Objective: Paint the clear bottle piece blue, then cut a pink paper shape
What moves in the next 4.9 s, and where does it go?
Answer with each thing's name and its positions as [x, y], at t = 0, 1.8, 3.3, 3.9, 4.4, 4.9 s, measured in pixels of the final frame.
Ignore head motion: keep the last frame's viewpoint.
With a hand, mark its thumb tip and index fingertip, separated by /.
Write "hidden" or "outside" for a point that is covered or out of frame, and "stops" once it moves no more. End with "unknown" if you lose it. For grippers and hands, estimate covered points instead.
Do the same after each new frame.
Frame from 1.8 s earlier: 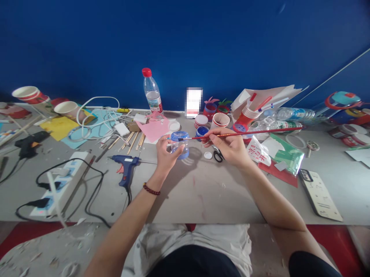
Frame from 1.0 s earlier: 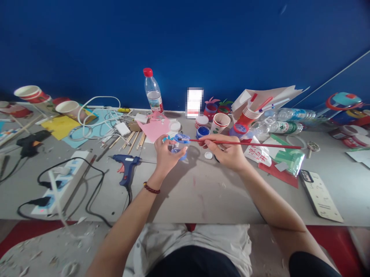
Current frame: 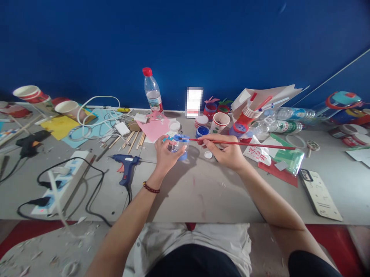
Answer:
clear plastic bottle piece with blue paint: [179, 145] [180, 145] hidden [180, 144] [182, 145] [187, 151]
long red paintbrush: [238, 143] [241, 137] [245, 133] [242, 132] [225, 150] [216, 154]
right hand: [205, 141]/[199, 141] [211, 137]/[204, 136] [214, 133]/[209, 134] [215, 132]/[209, 134] [202, 142]/[200, 128] [192, 156]/[193, 135]

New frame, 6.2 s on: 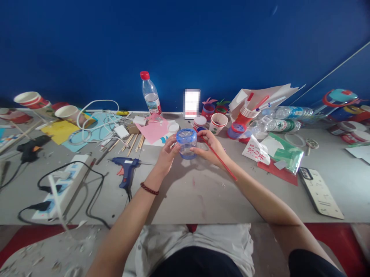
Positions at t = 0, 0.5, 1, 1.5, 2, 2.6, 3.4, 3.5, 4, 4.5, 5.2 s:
clear plastic bottle piece with blue paint: [187, 143] [188, 145] [186, 147] [181, 145] stops
long red paintbrush: [217, 155] [209, 156] [239, 139] [246, 140] [244, 142] [248, 141] [248, 154] [249, 150] [244, 154] [241, 156] [236, 163]
right hand: [190, 150]/[196, 137] [187, 151]/[199, 141] [217, 127]/[210, 128] [210, 137]/[201, 139] [206, 140]/[198, 143] [211, 136]/[205, 140] [206, 144]/[199, 148] [210, 140]/[202, 144] [204, 145]/[197, 148] [203, 145]/[195, 149] [199, 150]/[190, 151]

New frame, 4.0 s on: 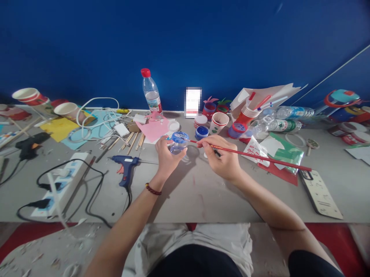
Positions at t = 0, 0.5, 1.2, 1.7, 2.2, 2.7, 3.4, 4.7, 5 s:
long red paintbrush: [246, 154] [242, 155] [237, 162] [239, 159] [234, 168] [243, 166] [241, 169] [244, 159] [240, 160]
right hand: [206, 144]/[198, 147] [204, 144]/[196, 148] [200, 149]/[191, 150] [205, 144]/[195, 146] [198, 151]/[189, 151] [202, 151]/[196, 154] stops

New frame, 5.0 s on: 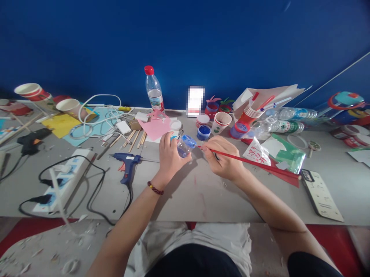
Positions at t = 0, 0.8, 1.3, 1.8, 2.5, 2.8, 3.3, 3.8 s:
long red paintbrush: [244, 160] [252, 162] [249, 159] [249, 167] [250, 166] [256, 166] [258, 152] [264, 157]
left hand: [187, 152]/[181, 143] [186, 151]/[180, 143] [186, 152]/[184, 143] [185, 151]/[184, 143] [187, 151]/[189, 143] stops

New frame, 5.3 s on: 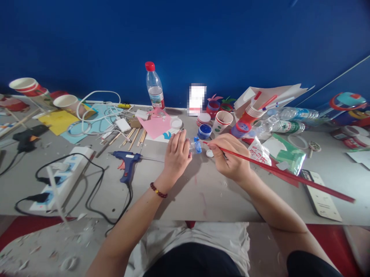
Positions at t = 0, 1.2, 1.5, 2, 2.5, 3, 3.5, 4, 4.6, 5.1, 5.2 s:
clear plastic bottle piece with blue paint: [194, 145] [193, 146] [189, 146] [187, 144] stops
long red paintbrush: [271, 169] [269, 170] [280, 167] [280, 167] [273, 169] [267, 168] [278, 161] [276, 149] [273, 151] [255, 154] [252, 150]
left hand: [188, 150]/[190, 141] [190, 153]/[189, 142] [191, 152]/[185, 142] [191, 151]/[183, 144] stops
right hand: [213, 146]/[208, 149] [211, 149]/[207, 152] [215, 148]/[210, 154] [215, 147]/[208, 151] [213, 147]/[205, 151] [213, 146]/[205, 149] [218, 143]/[209, 147] [217, 142]/[211, 148] [218, 141]/[210, 147] [212, 143]/[204, 143] [212, 141]/[204, 143]

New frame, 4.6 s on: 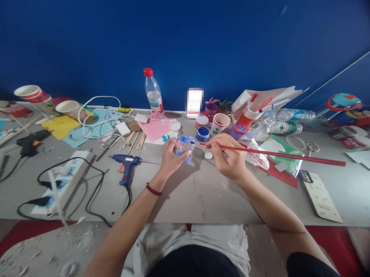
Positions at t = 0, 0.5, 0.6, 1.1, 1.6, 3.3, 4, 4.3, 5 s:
long red paintbrush: [265, 152] [249, 156] [246, 151] [247, 155] [244, 151] [252, 145] [252, 143] [255, 138] [258, 134]
left hand: [188, 151]/[181, 148] [189, 153]/[182, 148] [188, 153]/[180, 148] [187, 152]/[178, 146] [186, 150]/[178, 146] [184, 147]/[179, 146] stops
right hand: [213, 144]/[205, 149] [207, 145]/[200, 145] [208, 143]/[200, 146] [207, 145]/[199, 146] [208, 143]/[200, 145] [212, 139]/[203, 141] [215, 138]/[204, 140] [218, 133]/[208, 139] [224, 129]/[212, 137]

